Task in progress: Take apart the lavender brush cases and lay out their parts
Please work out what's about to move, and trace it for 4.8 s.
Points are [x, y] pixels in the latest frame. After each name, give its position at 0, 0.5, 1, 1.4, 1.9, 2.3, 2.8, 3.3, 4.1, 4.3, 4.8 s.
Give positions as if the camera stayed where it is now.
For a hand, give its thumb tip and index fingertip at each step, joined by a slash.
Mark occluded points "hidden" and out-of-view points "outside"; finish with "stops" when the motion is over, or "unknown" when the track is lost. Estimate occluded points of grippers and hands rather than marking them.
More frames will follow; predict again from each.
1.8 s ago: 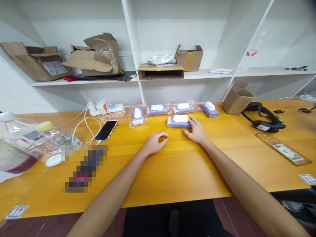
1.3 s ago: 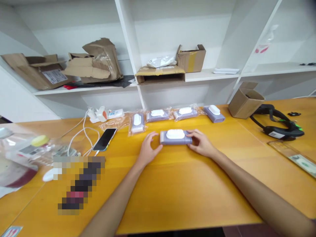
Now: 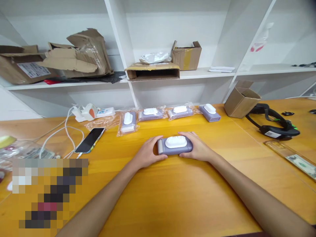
translucent plastic cap: [161, 147] [161, 148] [160, 150] [156, 148] [148, 141] [145, 138] [141, 138] stops
small white roller: hidden hidden hidden hidden [166, 141] [166, 142] [162, 148] [162, 149] stops
left hand: [166, 156]/[164, 137] [166, 158]/[165, 139] [164, 162]/[166, 142] [159, 158]/[161, 139] [152, 144]/[151, 137] [149, 143]/[146, 134] [166, 155]/[165, 139] [159, 152]/[160, 141] [160, 157]/[162, 140] [166, 162]/[163, 142] [166, 165]/[164, 144]
right hand: [181, 155]/[177, 134] [182, 157]/[177, 136] [182, 158]/[178, 137] [183, 156]/[180, 137] [185, 151]/[183, 132] [185, 151]/[183, 133] [186, 146]/[181, 133] [193, 138]/[191, 131] [192, 142]/[187, 132] [192, 142]/[186, 133] [184, 159]/[178, 138]

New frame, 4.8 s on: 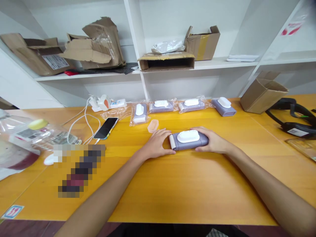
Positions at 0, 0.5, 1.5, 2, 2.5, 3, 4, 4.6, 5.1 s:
small white roller: [172, 142] [172, 141] [171, 141] [170, 142] [172, 143] [172, 141] [172, 143] [170, 141] [162, 126]
left hand: [176, 154]/[175, 135] [172, 150]/[176, 133] [170, 150]/[177, 135] [170, 149]/[176, 135] [175, 151]/[176, 133] [175, 149]/[175, 130] [171, 151]/[178, 135] [166, 147]/[174, 138] [158, 135]/[163, 136]

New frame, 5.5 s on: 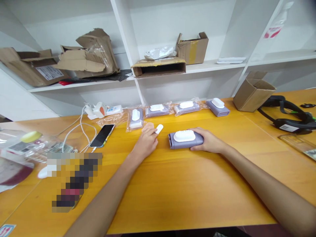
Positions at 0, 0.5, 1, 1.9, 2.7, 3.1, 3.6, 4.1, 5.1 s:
left hand: [156, 139]/[160, 138] [161, 141]/[163, 136] [170, 148]/[169, 138] [169, 148]/[168, 135] [169, 141]/[171, 140] [169, 136]/[169, 137] [167, 135]/[163, 133] [170, 140]/[165, 131] [175, 148]/[172, 143]
right hand: [191, 148]/[186, 131] [189, 144]/[187, 129] [203, 132]/[200, 125] [199, 132]/[197, 125] [198, 136]/[189, 126] [197, 128]/[189, 127] [193, 130]/[191, 129] [194, 133]/[190, 127] [194, 131]/[190, 125]

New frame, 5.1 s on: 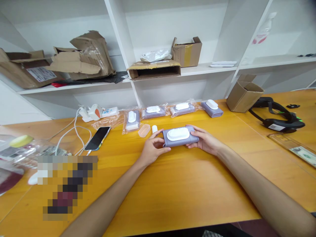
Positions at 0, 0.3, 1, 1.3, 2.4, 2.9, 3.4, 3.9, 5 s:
left hand: [171, 149]/[168, 145] [171, 149]/[168, 144] [163, 155]/[171, 146] [167, 151]/[171, 141] [162, 140]/[156, 133] [163, 140]/[157, 136] [165, 139]/[161, 135] [165, 138]/[162, 134] [171, 143]/[167, 137]

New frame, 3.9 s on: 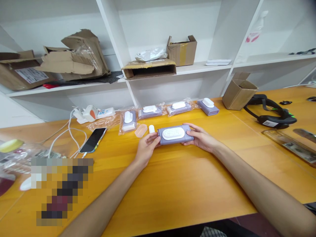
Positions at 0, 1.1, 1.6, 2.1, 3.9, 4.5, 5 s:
lavender brush case with white brush: [174, 134] [173, 134] [174, 133] [175, 132] [172, 135] [172, 135] [167, 132]
left hand: [162, 138]/[159, 134] [168, 143]/[164, 136] [167, 146]/[166, 134] [170, 149]/[168, 132] [164, 139]/[164, 133] [164, 139]/[165, 135] [160, 136]/[161, 134]
right hand: [186, 132]/[183, 125] [186, 134]/[183, 125] [186, 131]/[184, 124] [186, 132]/[185, 129] [185, 138]/[182, 135] [186, 136]/[185, 136] [192, 130]/[192, 130]

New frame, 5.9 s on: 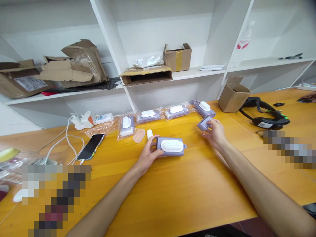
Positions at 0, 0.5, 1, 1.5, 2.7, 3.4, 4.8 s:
lavender brush case with white brush: [171, 146] [188, 167] stops
lavender end cap: [205, 124] [191, 132] [188, 136] [187, 138] [191, 132] [185, 133] [176, 129]
metal spring with lavender plate: [196, 111] [176, 124] [170, 139] [169, 141] [172, 142] [168, 143] [172, 147]
left hand: [163, 150]/[160, 137] [179, 179]/[175, 158] [162, 150]/[159, 139] [164, 150]/[160, 138] [164, 157]/[161, 152] [161, 157]/[158, 147] [166, 160]/[166, 145]
right hand: [206, 123]/[209, 121] [192, 130]/[191, 127] [189, 135]/[185, 128] [188, 136]/[184, 130] [195, 129]/[189, 125] [185, 130]/[187, 128] [190, 134]/[184, 130]

